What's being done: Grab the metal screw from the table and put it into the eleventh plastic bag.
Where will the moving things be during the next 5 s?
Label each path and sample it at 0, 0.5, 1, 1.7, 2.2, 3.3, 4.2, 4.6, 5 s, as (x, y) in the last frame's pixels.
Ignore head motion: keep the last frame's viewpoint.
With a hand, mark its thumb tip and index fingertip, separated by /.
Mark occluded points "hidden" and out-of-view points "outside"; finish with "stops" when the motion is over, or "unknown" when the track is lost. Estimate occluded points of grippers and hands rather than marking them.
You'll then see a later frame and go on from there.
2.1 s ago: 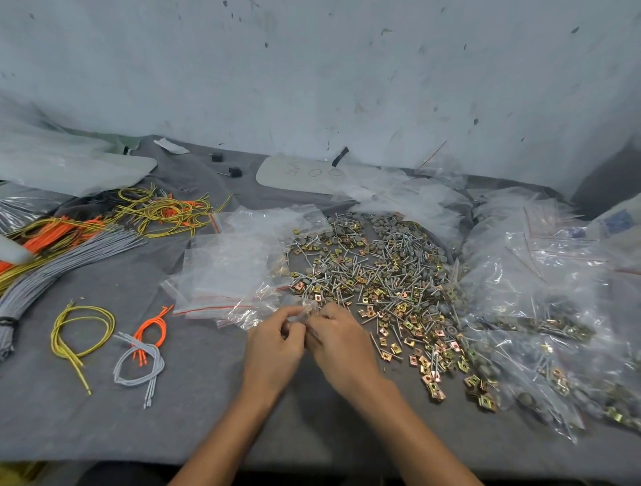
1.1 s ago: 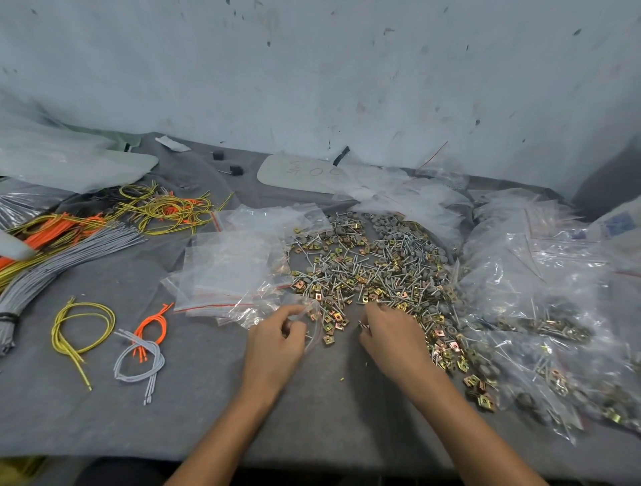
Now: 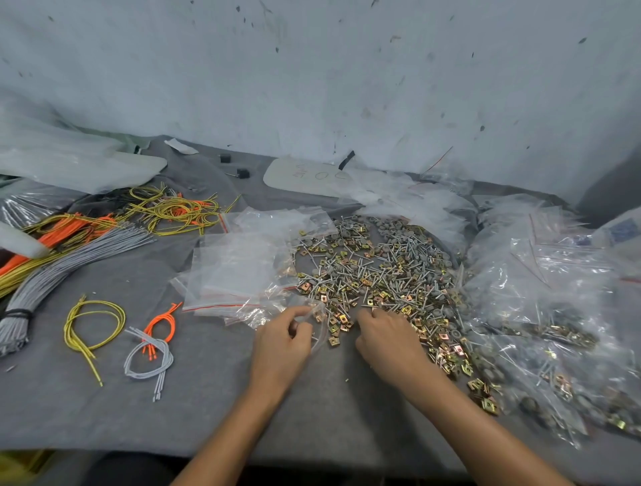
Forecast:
right hand: (366, 330)/(360, 317) (321, 320)/(323, 319) (365, 321)/(371, 325) (329, 321)/(334, 327) (309, 331)/(309, 327) (352, 306)/(344, 304) (384, 238)/(385, 239) (383, 248)/(380, 255) (363, 310)/(356, 309)

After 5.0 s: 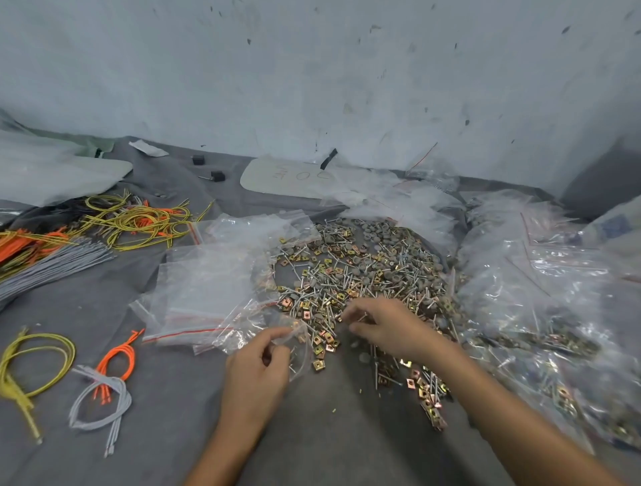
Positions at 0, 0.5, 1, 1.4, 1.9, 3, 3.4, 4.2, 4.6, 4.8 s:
right hand: (349, 327)/(342, 326) (365, 331)/(355, 324) (364, 323)/(354, 315) (300, 363)/(305, 361) (333, 358)/(332, 349) (308, 349)/(299, 339) (358, 349)/(346, 341) (322, 356)/(316, 351) (295, 365)/(302, 361) (300, 364)/(288, 353)

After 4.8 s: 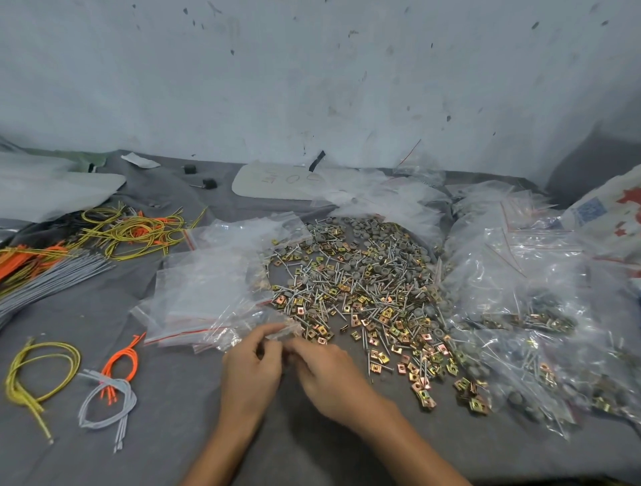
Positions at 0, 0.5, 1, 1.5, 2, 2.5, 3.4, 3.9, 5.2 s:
clear zip bag with red strip: (261, 334) (262, 334) (260, 334) (259, 334) (254, 337) (256, 335) (261, 337) (262, 337) (273, 341)
left hand: (272, 343)/(288, 328) (275, 343)/(288, 328) (275, 343)/(288, 327) (273, 342)/(286, 328) (271, 343)/(284, 326) (275, 346)/(287, 330) (275, 342)/(288, 329) (276, 342)/(292, 325) (283, 355)/(284, 343)
right hand: (295, 357)/(283, 348) (381, 266)/(382, 270) (382, 264)/(386, 273) (312, 348)/(311, 345) (293, 352)/(293, 339) (288, 357)/(292, 358) (305, 359)/(288, 341) (428, 307)/(425, 313) (281, 352)/(296, 337)

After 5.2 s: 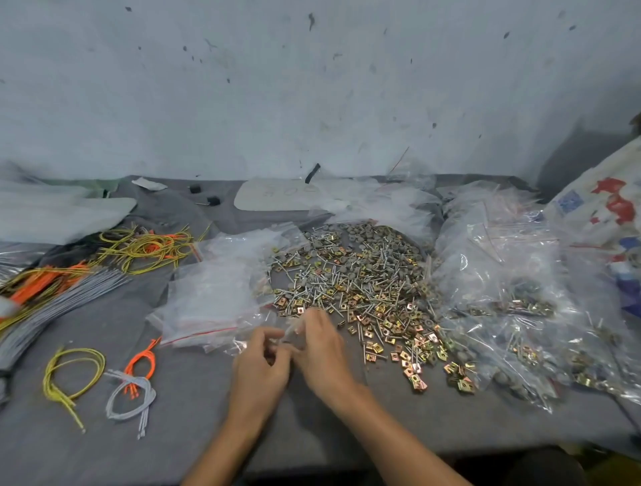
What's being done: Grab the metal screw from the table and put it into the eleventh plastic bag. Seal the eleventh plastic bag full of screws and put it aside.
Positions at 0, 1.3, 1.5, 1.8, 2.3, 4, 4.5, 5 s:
clear zip bag with red strip: (275, 336) (281, 323) (289, 341) (303, 356) (310, 364) (389, 309) hidden hidden
left hand: (285, 348)/(285, 336) (252, 281)/(254, 294) (269, 286)/(271, 304) (295, 315)/(298, 306) (300, 319)/(305, 316) (369, 280)/(380, 270) (252, 321)/(259, 312) (237, 311)/(242, 313)
right hand: (283, 346)/(296, 332) (310, 296)/(299, 270) (286, 309)/(285, 290) (298, 318)/(302, 313) (308, 317)/(313, 316) (406, 299)/(401, 312) unknown

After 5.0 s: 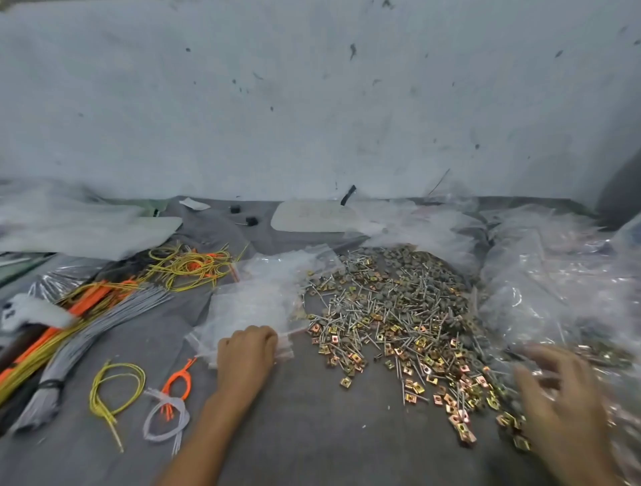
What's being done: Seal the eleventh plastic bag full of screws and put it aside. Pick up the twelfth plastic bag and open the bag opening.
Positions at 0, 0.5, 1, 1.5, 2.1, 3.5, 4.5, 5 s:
clear zip bag with red strip: (255, 311) (260, 309) (324, 371) (345, 376) (343, 372) (326, 364) (330, 355) (322, 361)
left hand: (270, 336)/(274, 338) (271, 327)/(273, 332) (340, 347)/(338, 336) (342, 371)/(353, 357) (344, 383)/(357, 357) (326, 360)/(336, 340) (328, 362)/(333, 339) (320, 365)/(329, 342)
right hand: (494, 363)/(502, 351) (343, 372)/(338, 373) (337, 375)/(337, 376) (359, 358)/(356, 378) (360, 361)/(354, 378) (348, 387)/(332, 382) (390, 352)/(389, 349) (378, 350)/(374, 352)

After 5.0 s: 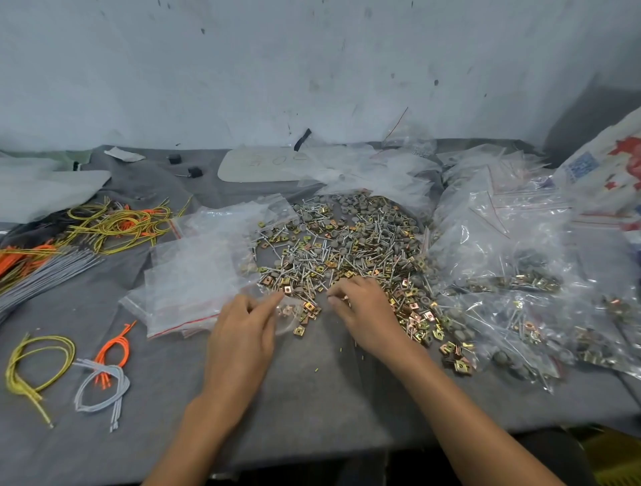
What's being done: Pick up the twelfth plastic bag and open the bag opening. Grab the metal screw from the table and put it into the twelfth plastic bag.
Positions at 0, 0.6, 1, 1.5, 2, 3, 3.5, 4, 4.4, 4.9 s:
clear zip bag with red strip: (270, 313) (269, 313) (270, 313) (268, 316) (263, 318) (261, 318) stops
metal screw: hidden (305, 315) (288, 321) hidden hidden hidden hidden hidden hidden hidden
left hand: (270, 317)/(279, 293) (277, 327)/(281, 305) (279, 327)/(285, 310) (278, 332)/(285, 313) (280, 331)/(288, 303) stops
right hand: (331, 297)/(327, 299) (313, 314)/(311, 310) (291, 326)/(285, 317) (339, 309)/(340, 306) (293, 331)/(290, 326) (345, 284)/(344, 287) (319, 307)/(314, 315) (320, 306)/(315, 307) (336, 303)/(339, 301) (289, 331)/(279, 327)

